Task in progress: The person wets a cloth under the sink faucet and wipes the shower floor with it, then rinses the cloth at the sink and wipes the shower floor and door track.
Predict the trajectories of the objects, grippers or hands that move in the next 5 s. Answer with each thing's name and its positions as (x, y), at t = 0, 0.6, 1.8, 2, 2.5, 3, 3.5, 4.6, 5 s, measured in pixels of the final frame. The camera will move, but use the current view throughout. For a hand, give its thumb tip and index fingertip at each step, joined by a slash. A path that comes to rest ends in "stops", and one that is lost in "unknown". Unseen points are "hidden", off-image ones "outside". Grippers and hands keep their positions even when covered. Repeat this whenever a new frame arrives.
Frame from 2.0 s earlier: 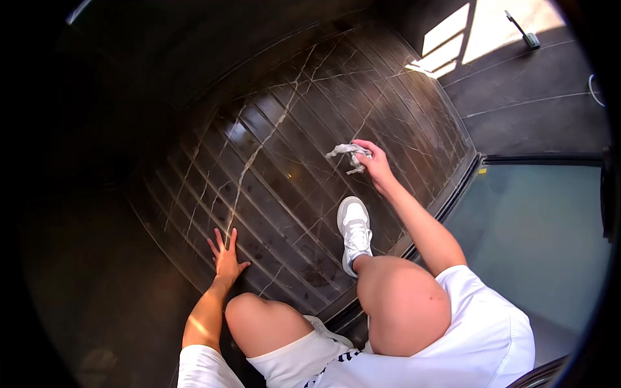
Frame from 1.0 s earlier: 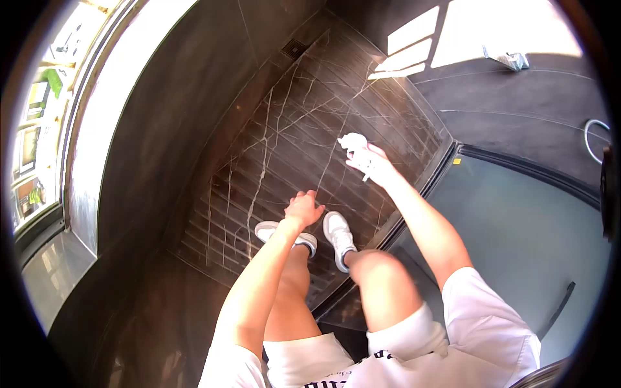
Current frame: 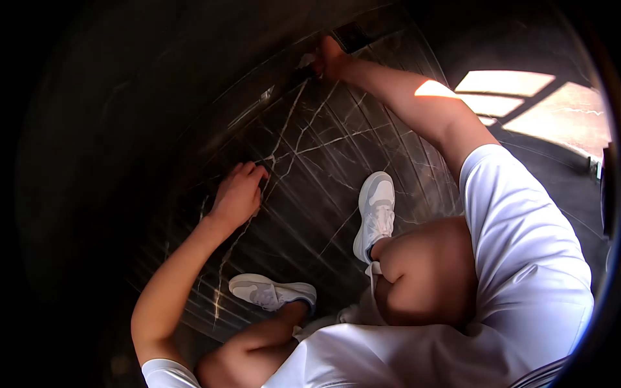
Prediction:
small white cloth: (309, 63) (194, 101) (300, 58) (321, 45) (367, 22) (402, 9) (371, 14) (312, 40) (308, 43)
left hand: (252, 189)/(262, 177) (253, 220)/(258, 209) (268, 190)/(271, 161) (272, 186)/(275, 158) (283, 191)/(287, 162) (336, 168)/(351, 128) (342, 166)/(351, 129) (247, 253)/(244, 219) (234, 272)/(234, 243)
right hand: (314, 40)/(311, 46) (186, 115)/(199, 114) (311, 64)/(297, 58) (340, 49)/(332, 40) (251, 110)/(234, 105) (404, 14)/(400, 9) (377, 18)/(373, 13) (314, 42)/(315, 37) (309, 46)/(313, 43)

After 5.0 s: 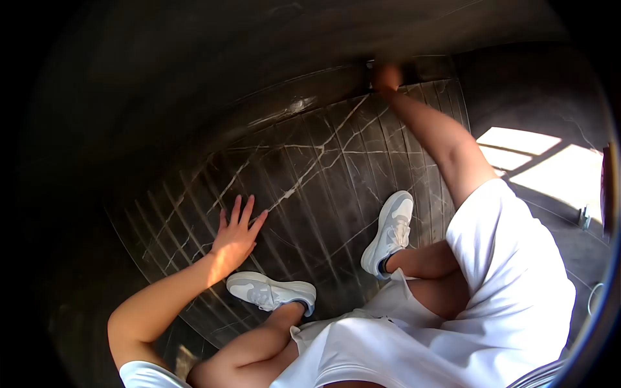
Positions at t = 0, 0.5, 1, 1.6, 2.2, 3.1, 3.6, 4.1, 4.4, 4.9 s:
small white cloth: (372, 66) hidden hidden hidden hidden (133, 184) (165, 162) (127, 192) (108, 210) (113, 209)
left hand: (252, 245)/(265, 213) (296, 225)/(309, 195) (280, 233)/(292, 202) unknown
right hand: (372, 69)/(376, 67) (263, 115)/(256, 104) (271, 115)/(268, 106) (380, 73)/(378, 66) (171, 160)/(166, 153) (141, 185)/(136, 186) (178, 158)/(170, 169) (137, 189)/(131, 197) (110, 203)/(107, 209) (118, 203)/(114, 210)

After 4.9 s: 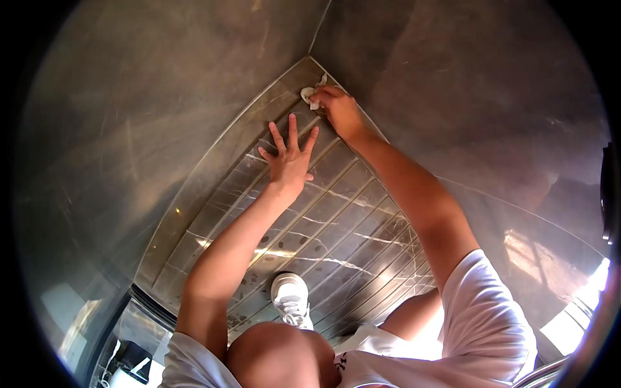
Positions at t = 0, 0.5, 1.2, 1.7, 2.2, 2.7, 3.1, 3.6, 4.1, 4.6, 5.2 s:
small white cloth: (312, 95) (314, 99) (352, 133) (366, 152) (432, 240) (445, 257) (439, 261) (406, 230) (392, 203) (314, 98) (270, 96)
left hand: (308, 178)/(315, 131) (307, 178)/(317, 128) (309, 178)/(318, 130) (308, 178)/(323, 131) (334, 200)/(367, 176) (407, 279)/(415, 269) (385, 273)/(390, 264) (343, 295)/(344, 284) (290, 250)/(294, 235) (296, 232)/(301, 211) (246, 325)/(242, 314)
right hand: (327, 107)/(314, 99) (331, 110)/(319, 103) (367, 151)/(356, 140) (371, 167)/(365, 154) (431, 252)/(431, 244) (451, 262)/(452, 249) (447, 266)/(445, 249) (416, 234)/(410, 217) (405, 201)/(396, 180) (312, 84)/(309, 80) (270, 104)/(271, 94)

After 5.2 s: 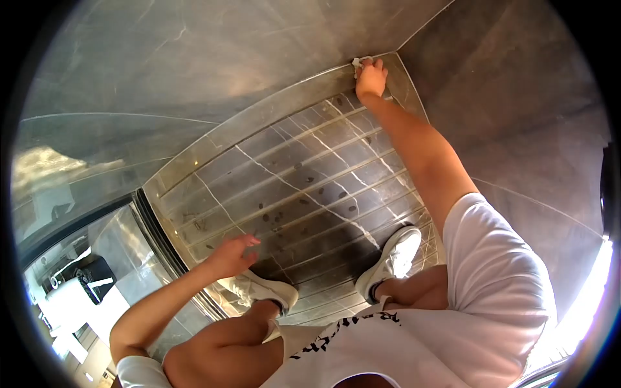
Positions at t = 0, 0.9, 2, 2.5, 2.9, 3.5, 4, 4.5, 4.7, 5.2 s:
small white cloth: (361, 65) (351, 68) (234, 118) (154, 185) (151, 196) (146, 207) (157, 195) (158, 187) (195, 156) (161, 187)
left hand: (255, 256)/(256, 244) (245, 241)/(240, 213) (220, 240)/(201, 218) (216, 239)/(197, 224) (216, 238)/(197, 224) (216, 239)/(199, 224) (217, 238)/(199, 224) (217, 238)/(200, 223) (217, 237)/(199, 223) (186, 234)/(184, 224)
right hand: (359, 71)/(362, 65) (354, 72)/(353, 67) (240, 128)/(236, 120) (159, 187)/(155, 184) (156, 191)/(152, 193) (147, 202)/(145, 207) (161, 189)/(159, 194) (165, 181)/(160, 186) (206, 152)/(196, 157) (163, 185)/(158, 179)

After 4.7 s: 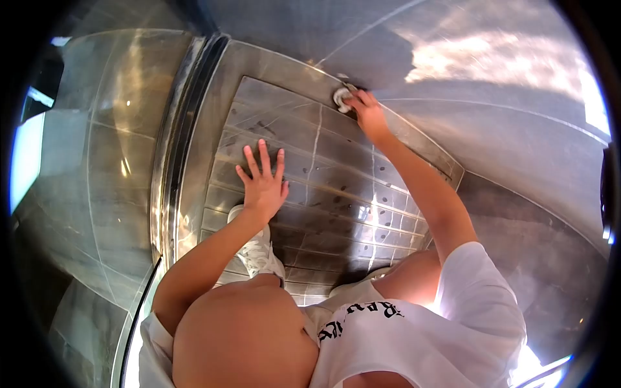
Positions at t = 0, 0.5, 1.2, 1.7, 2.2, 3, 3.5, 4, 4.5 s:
small white cloth: (343, 97) (385, 124) (416, 213) hidden hidden hidden hidden hidden hidden
left hand: (285, 182)/(280, 152) (313, 170)/(307, 152) (337, 279)/(327, 249) (197, 373)/(187, 334) unknown
right hand: (358, 109)/(347, 101) (402, 134)/(381, 109) (432, 195)/(398, 194) unknown

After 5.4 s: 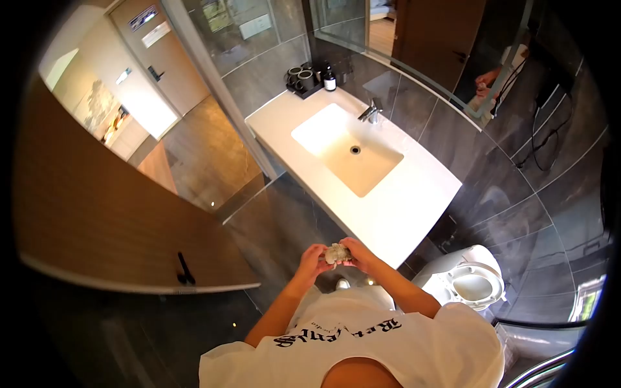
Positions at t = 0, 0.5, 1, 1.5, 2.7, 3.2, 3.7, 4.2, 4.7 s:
small white cloth: (337, 253) (334, 180) (348, 144) (356, 138) stops
chrome faucet lever: (374, 106) (374, 106) (374, 106) (378, 102) hidden hidden (394, 116) stops
left hand: (321, 247)/(326, 249) (327, 172)/(331, 172) (344, 139)/(352, 140) (354, 133)/(360, 136) (357, 128)/(361, 131) (362, 127)/(366, 130) (355, 125)/(354, 127) (358, 131)/(360, 134) (362, 132)/(363, 132)
right hand: (342, 241)/(338, 246) (341, 179)/(340, 176) (351, 145)/(359, 149) (370, 101)/(382, 99) (371, 100)/(378, 103) (374, 98)/(381, 106) (365, 139)/(368, 137) stops

